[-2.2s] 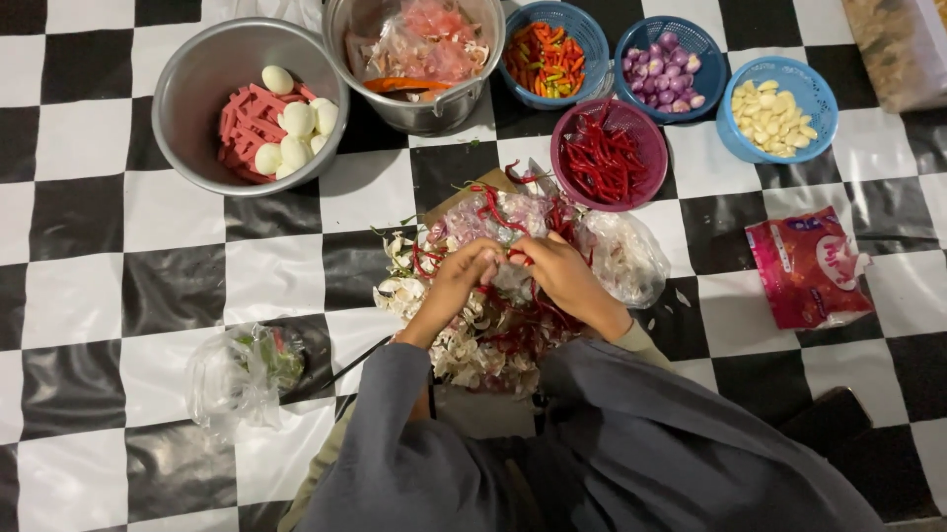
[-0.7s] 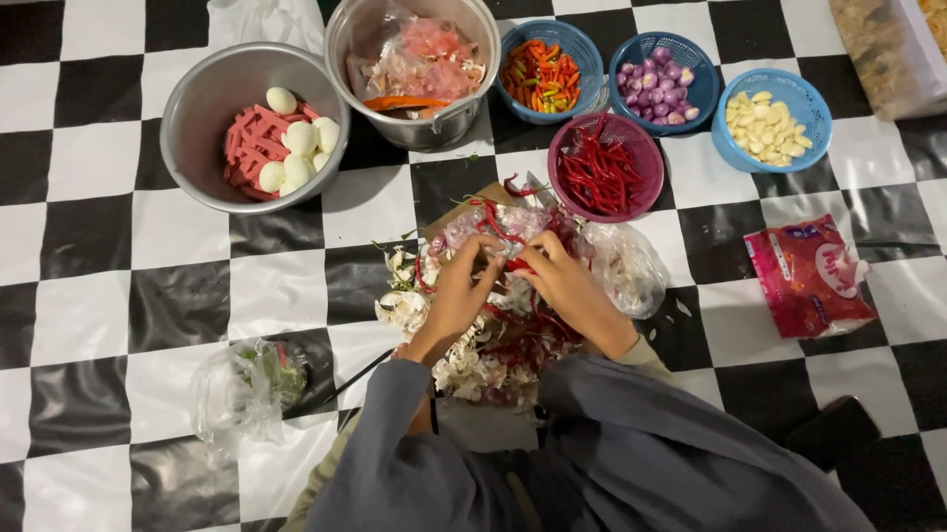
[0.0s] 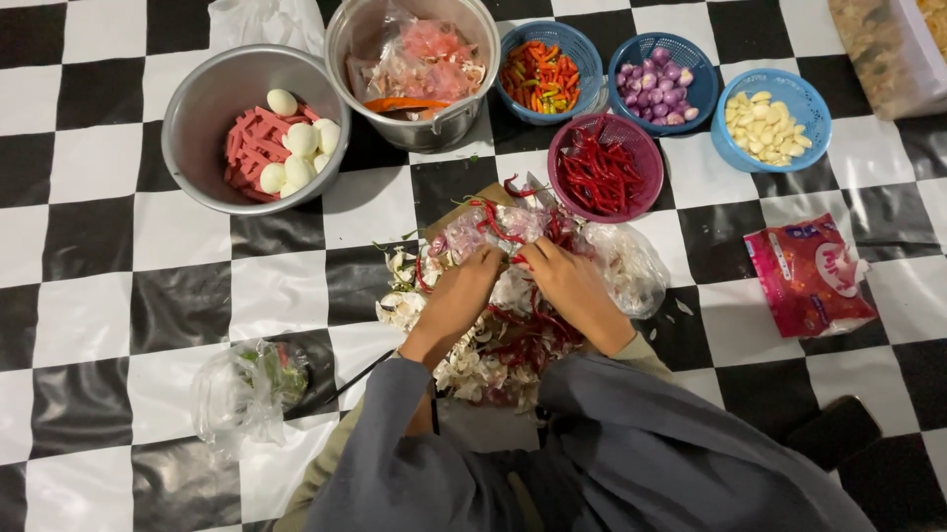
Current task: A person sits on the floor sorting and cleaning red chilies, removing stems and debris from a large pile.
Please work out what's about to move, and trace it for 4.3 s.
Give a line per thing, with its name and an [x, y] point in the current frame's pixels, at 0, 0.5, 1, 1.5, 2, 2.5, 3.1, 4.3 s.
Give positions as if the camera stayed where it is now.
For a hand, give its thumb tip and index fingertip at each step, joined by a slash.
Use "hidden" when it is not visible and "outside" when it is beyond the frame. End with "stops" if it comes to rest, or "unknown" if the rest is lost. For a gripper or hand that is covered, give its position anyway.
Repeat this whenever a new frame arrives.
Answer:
small bunch of red chilies: [519, 259] [527, 243] [495, 230] [492, 228] [604, 145] hidden hidden hidden
left hand: [493, 273]/[497, 255] [506, 242]/[520, 261] [469, 232]/[486, 257] [471, 225]/[484, 244] [413, 214]/[423, 218] [472, 252]/[476, 246] [457, 265]/[465, 263] [446, 210]/[434, 184]
right hand: [526, 265]/[527, 257] [519, 248]/[521, 239] [493, 243]/[502, 242] [489, 245]/[507, 250] [593, 167]/[603, 165] [490, 209]/[497, 206] [480, 268]/[480, 259] [536, 231]/[527, 236]

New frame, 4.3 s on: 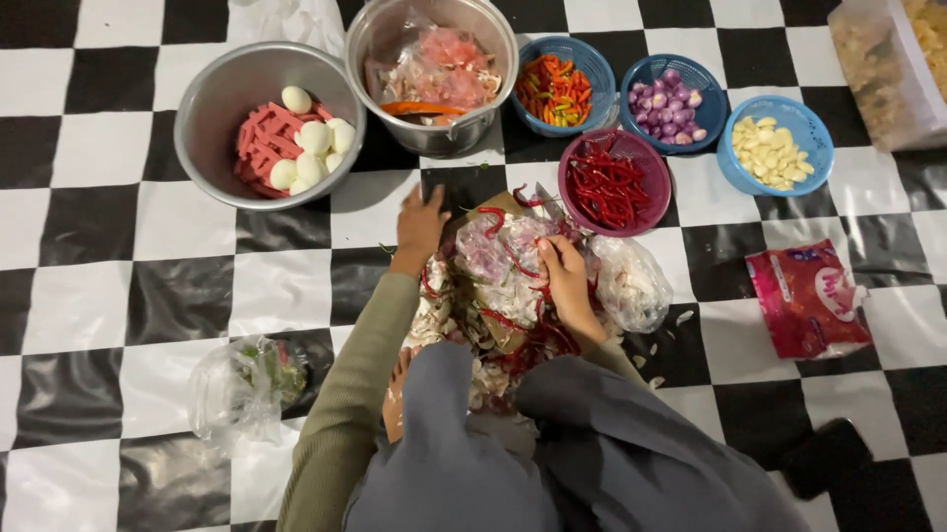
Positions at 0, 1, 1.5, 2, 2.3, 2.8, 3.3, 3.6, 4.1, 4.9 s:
curly red chili: [494, 217] [530, 201] [549, 242] hidden hidden hidden hidden hidden hidden hidden
left hand: [452, 216]/[441, 190] [521, 228]/[521, 235] [509, 224]/[526, 237] [429, 266]/[419, 257] [428, 264]/[422, 258] [474, 262]/[477, 253] [480, 284]/[483, 282] [470, 245]/[483, 270] [462, 301]/[462, 292] [491, 292]/[488, 296]
right hand: [545, 242]/[535, 247] [530, 237]/[520, 220] [559, 232]/[553, 234] [600, 155]/[614, 146] [538, 197]/[545, 186] [479, 268]/[486, 259] [490, 264]/[502, 262] [497, 263]/[501, 264] [583, 201]/[599, 170] [498, 292]/[504, 287]

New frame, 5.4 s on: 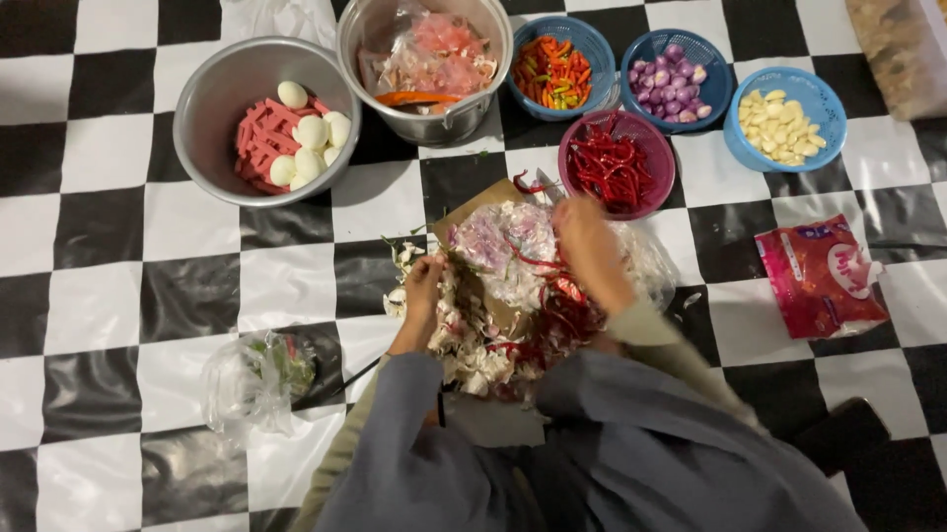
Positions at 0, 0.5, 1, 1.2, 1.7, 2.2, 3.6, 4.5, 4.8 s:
long thin red chili: [540, 263] [531, 268] [527, 279] [501, 241] [545, 249] [556, 264] hidden hidden hidden
left hand: [440, 257]/[443, 261] [442, 277]/[438, 244] [517, 269]/[536, 276] [510, 266]/[515, 259] [507, 265]/[519, 269] [510, 266]/[523, 288] [517, 295]/[522, 310] [499, 282]/[497, 248] [508, 294]/[512, 292]
right hand: [553, 218]/[559, 212] [555, 280]/[552, 264] [529, 283]/[534, 275] [526, 292]/[518, 285] [531, 275]/[522, 264] [541, 264]/[533, 262] [556, 253]/[565, 274] [566, 275]/[557, 270] [575, 268]/[565, 265]

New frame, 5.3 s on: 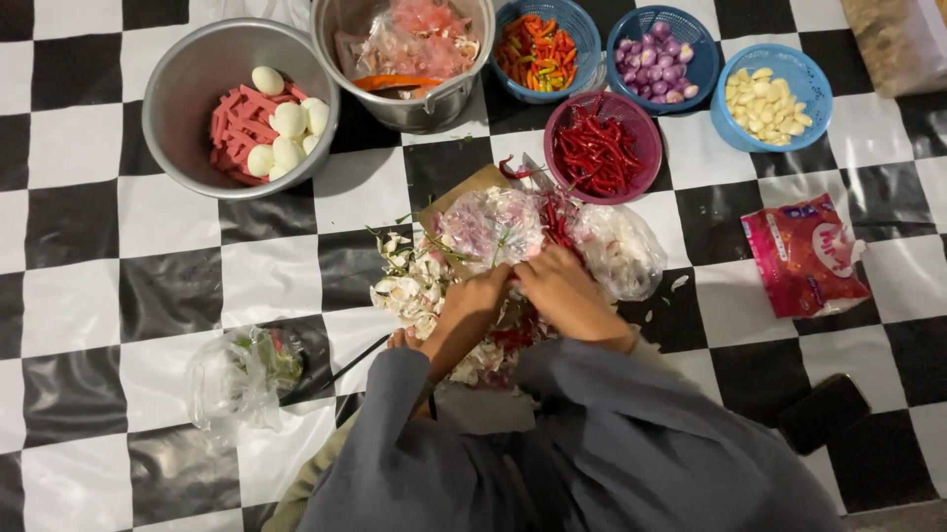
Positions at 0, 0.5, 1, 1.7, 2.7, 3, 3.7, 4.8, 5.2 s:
left hand: [506, 290]/[502, 285] [442, 358]/[442, 340] [482, 340]/[472, 312] [440, 357]/[436, 327] [445, 348]/[443, 324] [442, 358]/[444, 332] [512, 323]/[510, 301] [507, 297]/[514, 295] [505, 298]/[493, 277]
right hand: [525, 289]/[520, 270] [542, 342]/[532, 328] [557, 277]/[558, 262] [529, 311]/[529, 304] [539, 296]/[537, 285] [537, 306]/[533, 304] [567, 265]/[559, 251] [544, 281]/[542, 280] [578, 183]/[589, 136]

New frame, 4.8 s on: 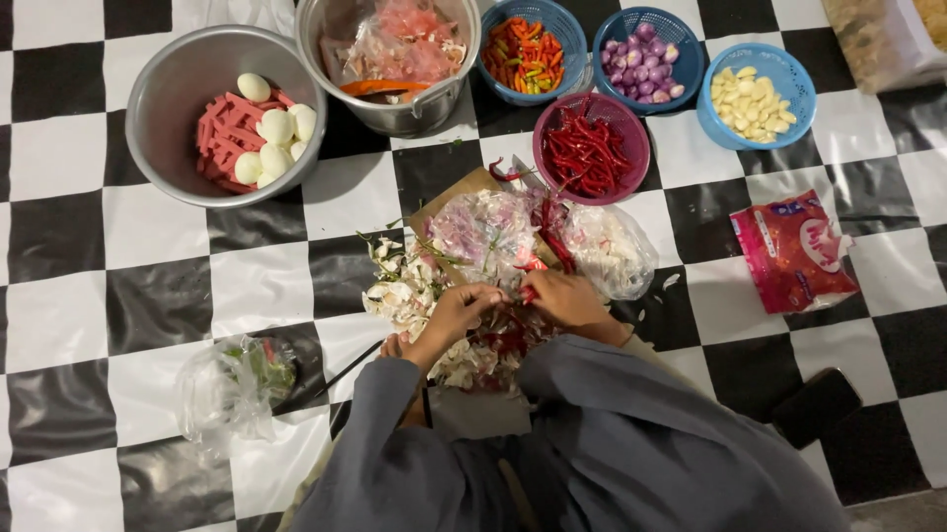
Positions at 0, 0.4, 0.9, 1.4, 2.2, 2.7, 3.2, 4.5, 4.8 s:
handful of curly red chilies: hidden hidden hidden [534, 245] [561, 292] hidden hidden [550, 290] [550, 303]
left hand: [497, 297]/[504, 295] [496, 298]/[484, 277] [506, 277]/[501, 271] [501, 279]/[499, 284] [484, 310]/[519, 298] [492, 374]/[482, 376] [463, 319]/[463, 317] [504, 300]/[511, 298] [507, 300]/[514, 294]
right hand: [534, 280]/[532, 279] [566, 182]/[575, 134] [512, 312]/[519, 302] [536, 248]/[527, 250] [528, 307]/[518, 300] [563, 319]/[569, 316] [520, 338]/[529, 342] [528, 304]/[530, 292] [546, 284]/[539, 285]

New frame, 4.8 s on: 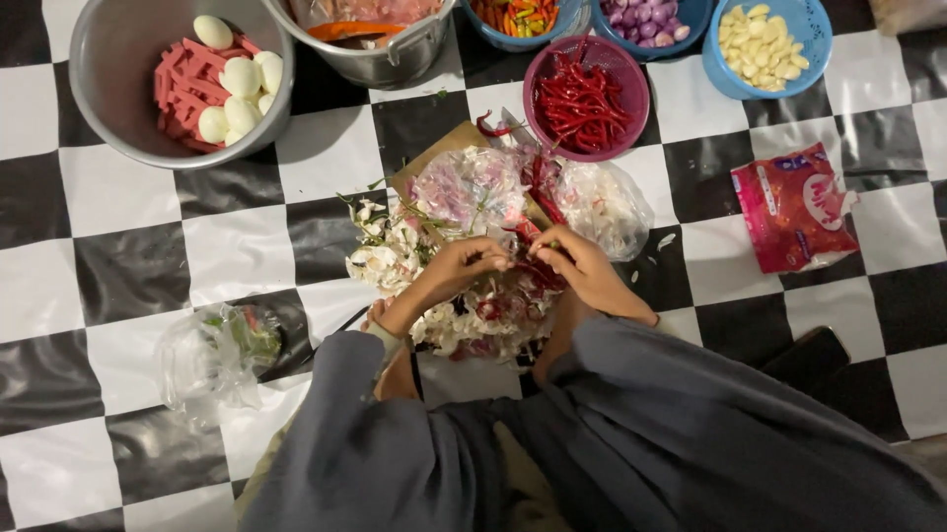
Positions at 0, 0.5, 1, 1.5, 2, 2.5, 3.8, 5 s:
handful of curly red chilies: [545, 269] [554, 258] [550, 263] [550, 271] [537, 287] hidden [599, 191] [617, 170]
left hand: [500, 264]/[507, 258] [461, 311]/[463, 302] [503, 271]/[513, 261] [509, 274]/[505, 275] [506, 302]/[508, 290] [398, 290]/[389, 297] [372, 269]/[376, 270] [385, 258]/[392, 258]
right hand: [541, 248]/[534, 249] [553, 250]/[548, 248] [532, 267]/[533, 247] [522, 282]/[512, 268] [524, 297]/[522, 284] [524, 311]/[542, 315] [597, 192]/[603, 180] [614, 171]/[619, 162]

